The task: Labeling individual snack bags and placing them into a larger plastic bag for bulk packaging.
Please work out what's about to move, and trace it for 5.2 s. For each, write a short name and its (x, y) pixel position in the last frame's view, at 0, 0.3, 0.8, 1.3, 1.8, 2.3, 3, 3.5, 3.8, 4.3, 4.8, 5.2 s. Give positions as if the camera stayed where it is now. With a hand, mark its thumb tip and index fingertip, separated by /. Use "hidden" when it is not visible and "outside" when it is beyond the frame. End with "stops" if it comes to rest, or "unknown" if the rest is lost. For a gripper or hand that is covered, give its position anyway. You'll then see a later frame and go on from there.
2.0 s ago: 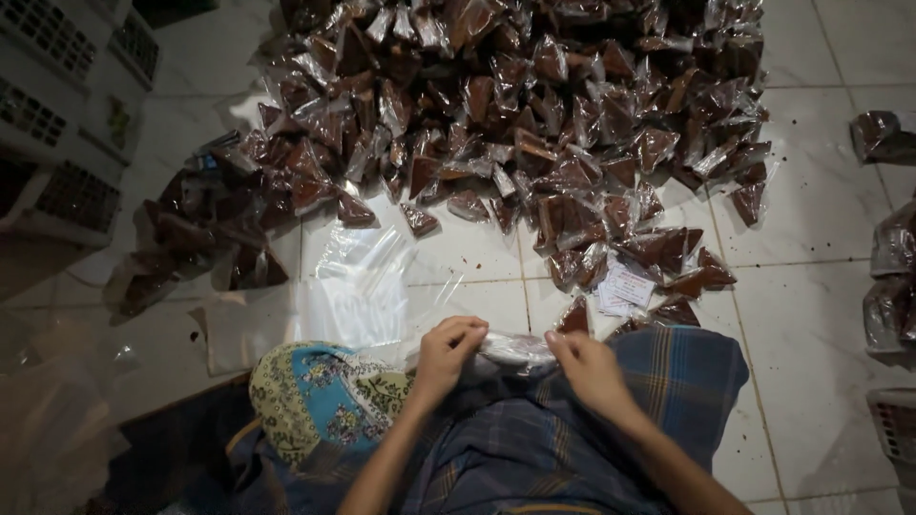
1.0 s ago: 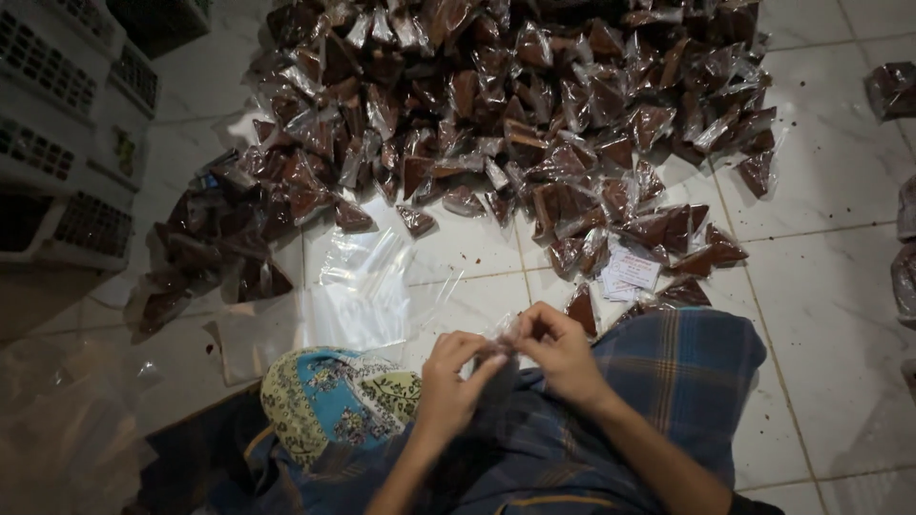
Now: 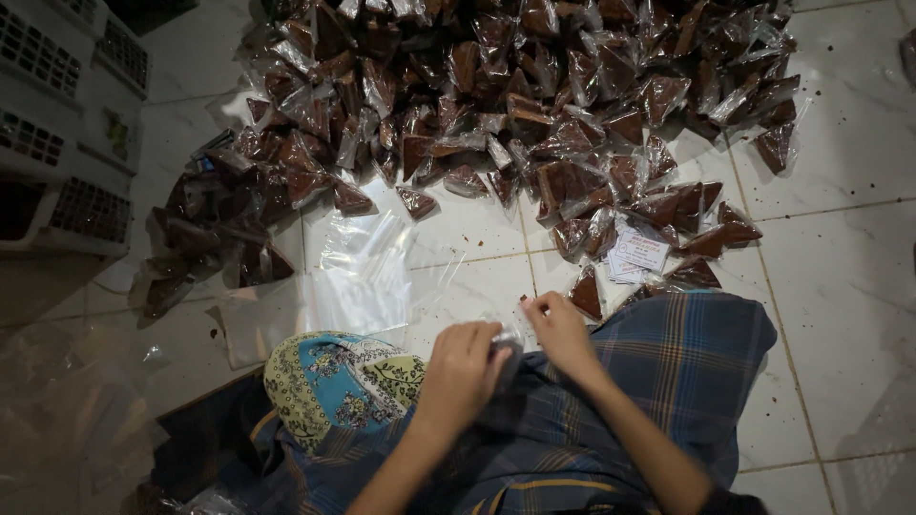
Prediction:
filled clear bag of snacks: (501, 358) (506, 350) (508, 345) (511, 346) (402, 360) hidden hidden hidden hidden hidden hidden hidden
pink stapler: (527, 308) (532, 301) (549, 313) (571, 296) (535, 300) (561, 304) stops
clear plastic packing bag: hidden hidden hidden hidden hidden hidden (407, 264) (419, 289) (446, 306) stops
wrapped brown triangular snack: hidden hidden hidden hidden hidden hidden hidden (534, 260) (503, 305) (492, 310) (496, 297) (474, 327)
left hand: (507, 351)/(498, 325) (505, 337)/(499, 333) (507, 330)/(497, 326) (536, 335)/(533, 321) (380, 368)/(335, 329) (359, 437)/(362, 420) (430, 291)/(427, 302) (440, 305)/(435, 309) (461, 316)/(436, 314) (459, 311)/(445, 317) (445, 307)/(437, 320) (467, 337)/(458, 316)
right hand: (528, 308)/(534, 315) (534, 306)/(520, 293) (529, 304)/(514, 315) (581, 300)/(551, 317) (529, 308)/(544, 304) (538, 241)/(549, 227) (517, 233)/(546, 194) (537, 280)/(531, 263) (512, 289)/(514, 276) (474, 329)/(484, 307) (494, 327)/(504, 273) (476, 348)/(466, 318)

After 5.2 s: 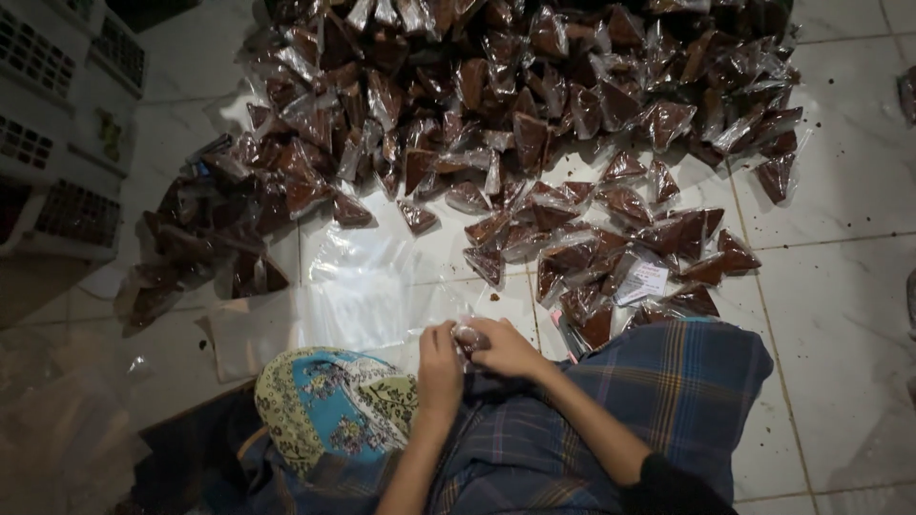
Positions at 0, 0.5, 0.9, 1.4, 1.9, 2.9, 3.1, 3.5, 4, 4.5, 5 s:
wrapped brown triangular snack: (469, 338) (453, 306) (433, 333) hidden hidden hidden hidden hidden hidden hidden hidden
wrapped brown triangular snack: (485, 265) (485, 265) (467, 270) (486, 296) (503, 292) hidden hidden hidden hidden hidden hidden
wrapped brown triangular snack: hidden hidden hidden hidden (585, 246) (585, 246) (587, 242) (552, 265) (498, 330) (477, 324) (480, 314)
wrapped brown triangular snack: hidden hidden hidden hidden (526, 246) (526, 246) (526, 246) (514, 268) (490, 334) (471, 329) (471, 316)
left hand: (463, 348)/(455, 327) (473, 333)/(471, 330) (468, 273)/(465, 262) (466, 287)/(471, 302) (477, 329)/(453, 288) (440, 314)/(439, 322) (516, 323)/(499, 310) (518, 277)/(513, 257) (443, 348)/(438, 337) (462, 322)/(459, 315) (466, 340)/(464, 334)
right hand: (472, 358)/(462, 327) (468, 317)/(468, 320) (505, 319)/(499, 296) (541, 263)/(526, 258) (496, 309)/(511, 283) (507, 319)/(491, 296) (578, 263)/(581, 236) (534, 256)/(563, 249) (496, 350)/(484, 336) (474, 320)/(467, 319) (494, 304)/(485, 299)

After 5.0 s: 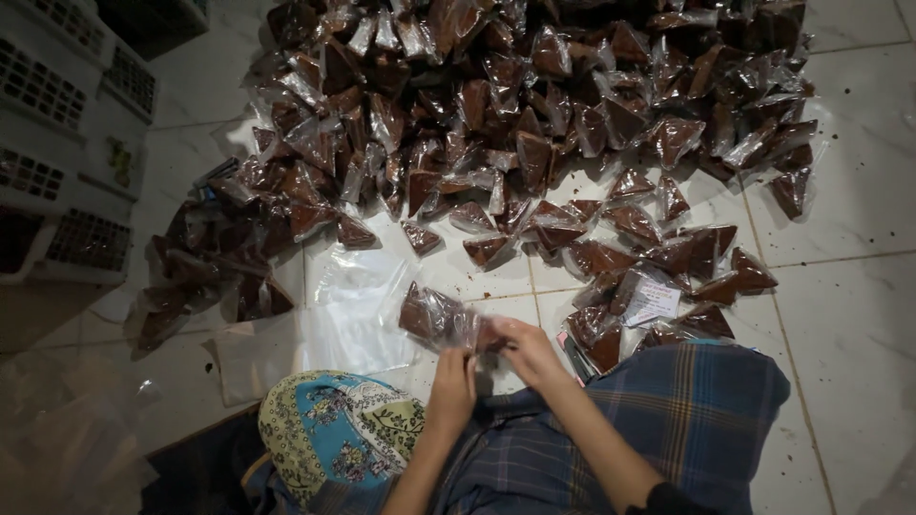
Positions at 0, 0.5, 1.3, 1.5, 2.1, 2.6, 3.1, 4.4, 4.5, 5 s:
clear plastic packing bag: (445, 325) (445, 328) (440, 338) (440, 338) (444, 331) (433, 321) (424, 310) (435, 318) (430, 306) (409, 303)
white paper label: hidden hidden hidden hidden hidden hidden hidden (449, 326) (448, 320) (421, 316)
wrapped brown triangular snack: (488, 252) (488, 252) (484, 245) (475, 272) (511, 324) (477, 340) hidden hidden hidden hidden
wrapped brown triangular snack: hidden hidden (563, 243) (552, 271) (519, 310) (489, 336) hidden hidden hidden hidden
wrapped brown triangular snack: hidden hidden hidden hidden (553, 278) (553, 278) (553, 278) (553, 278) (553, 278) (502, 291)
left hand: (473, 361)/(471, 355) (493, 358)/(489, 354) (490, 260)/(495, 245) (481, 257)/(472, 267) (497, 360)/(467, 323) (490, 363)/(481, 328) (444, 346)/(450, 356) (494, 350)/(496, 348) (462, 325)/(451, 303) (520, 292)/(509, 274)
right hand: (501, 324)/(492, 319) (481, 347)/(479, 346) (534, 254)/(572, 225) (556, 263)/(554, 260) (517, 337)/(514, 303) (494, 355)/(487, 335) (578, 320)/(582, 312) (486, 339)/(485, 344) (466, 335)/(472, 341) (525, 259)/(525, 235)

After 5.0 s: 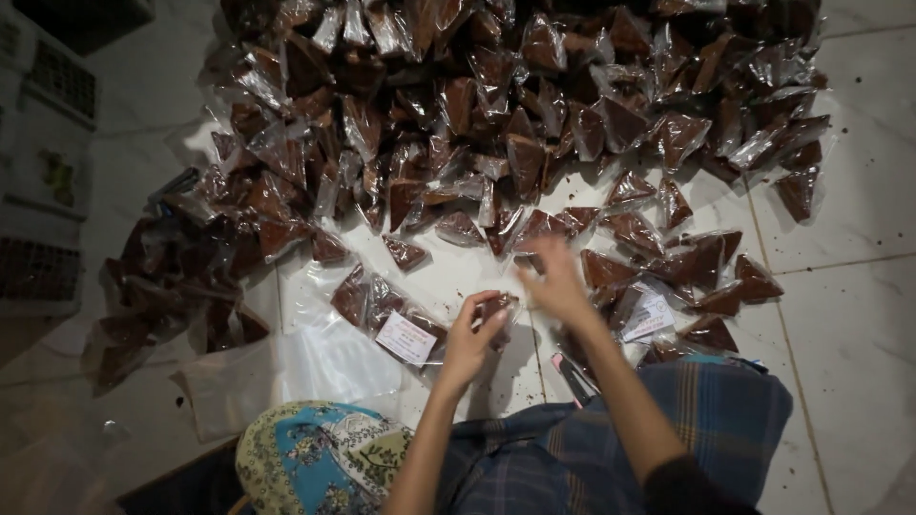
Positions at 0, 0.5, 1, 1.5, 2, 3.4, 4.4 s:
clear plastic packing bag: (396, 325) (396, 325) (396, 325) (409, 321) (402, 315) (433, 347) (534, 406)
white paper label: (405, 339) (405, 339) (405, 339) (405, 339) (405, 339) (436, 361) hidden
wrapped brown triangular snack: (494, 310) (467, 346) (482, 353) (511, 335) (502, 356) hidden hidden
wrapped brown triangular snack: (531, 260) (481, 324) (490, 347) (517, 332) (510, 356) hidden hidden
left hand: (513, 315)/(501, 293) (436, 321)/(476, 299) (468, 336)/(479, 323) (464, 387)/(452, 368) (464, 381)/(455, 371) (497, 399)/(490, 368) (518, 427)/(509, 391)
right hand: (517, 274)/(517, 249) (495, 344)/(455, 337) (510, 357)/(499, 365) (507, 354)/(517, 314) (511, 374)/(503, 340) (498, 354)/(488, 372) (581, 423)/(567, 378)

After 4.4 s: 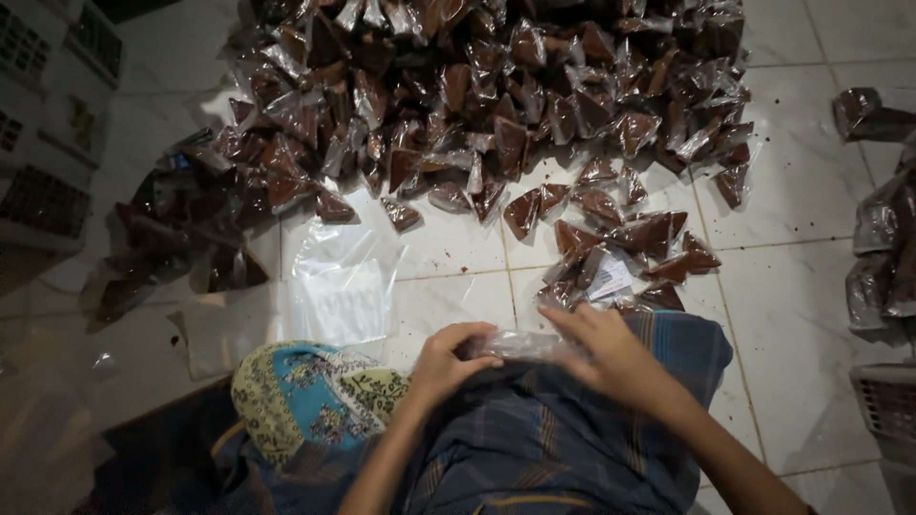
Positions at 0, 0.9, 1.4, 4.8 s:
clear plastic packing bag: (515, 346) (500, 349) (498, 353) hidden
left hand: (501, 366)/(493, 334) (496, 351)/(499, 353) (501, 341)/(485, 322) unknown
right hand: (558, 356)/(546, 315) (512, 351)/(499, 318) (510, 346)/(504, 357) outside

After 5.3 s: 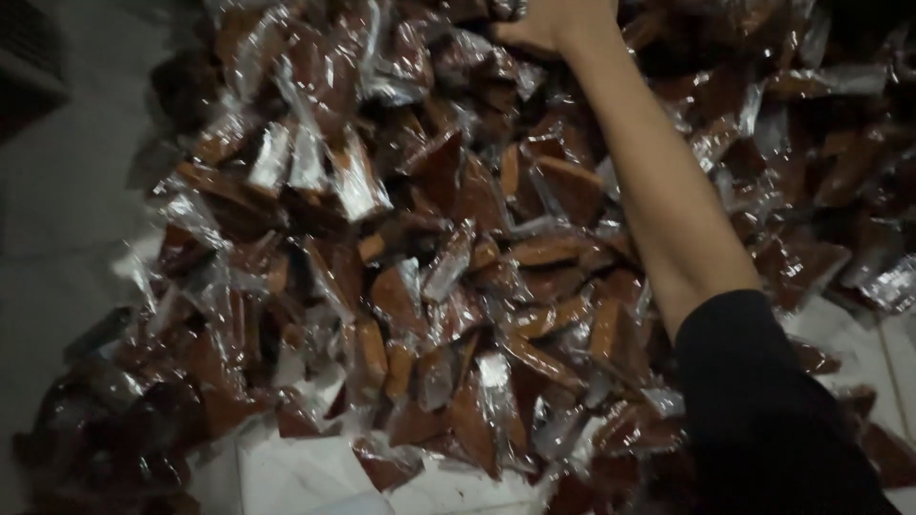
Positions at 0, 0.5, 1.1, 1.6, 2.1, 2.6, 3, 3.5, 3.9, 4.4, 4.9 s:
wrapped brown triangular snack: hidden hidden outside (547, 507) outside outside outside outside outside hidden hidden
wrapped brown triangular snack: hidden hidden hidden hidden hidden hidden hidden (495, 439) (492, 442) outside outside
right hand: (504, 31)/(538, 7) (495, 181)/(524, 158) (573, 406)/(612, 361) (562, 494)/(602, 474) outside outside outside outside outside outside outside

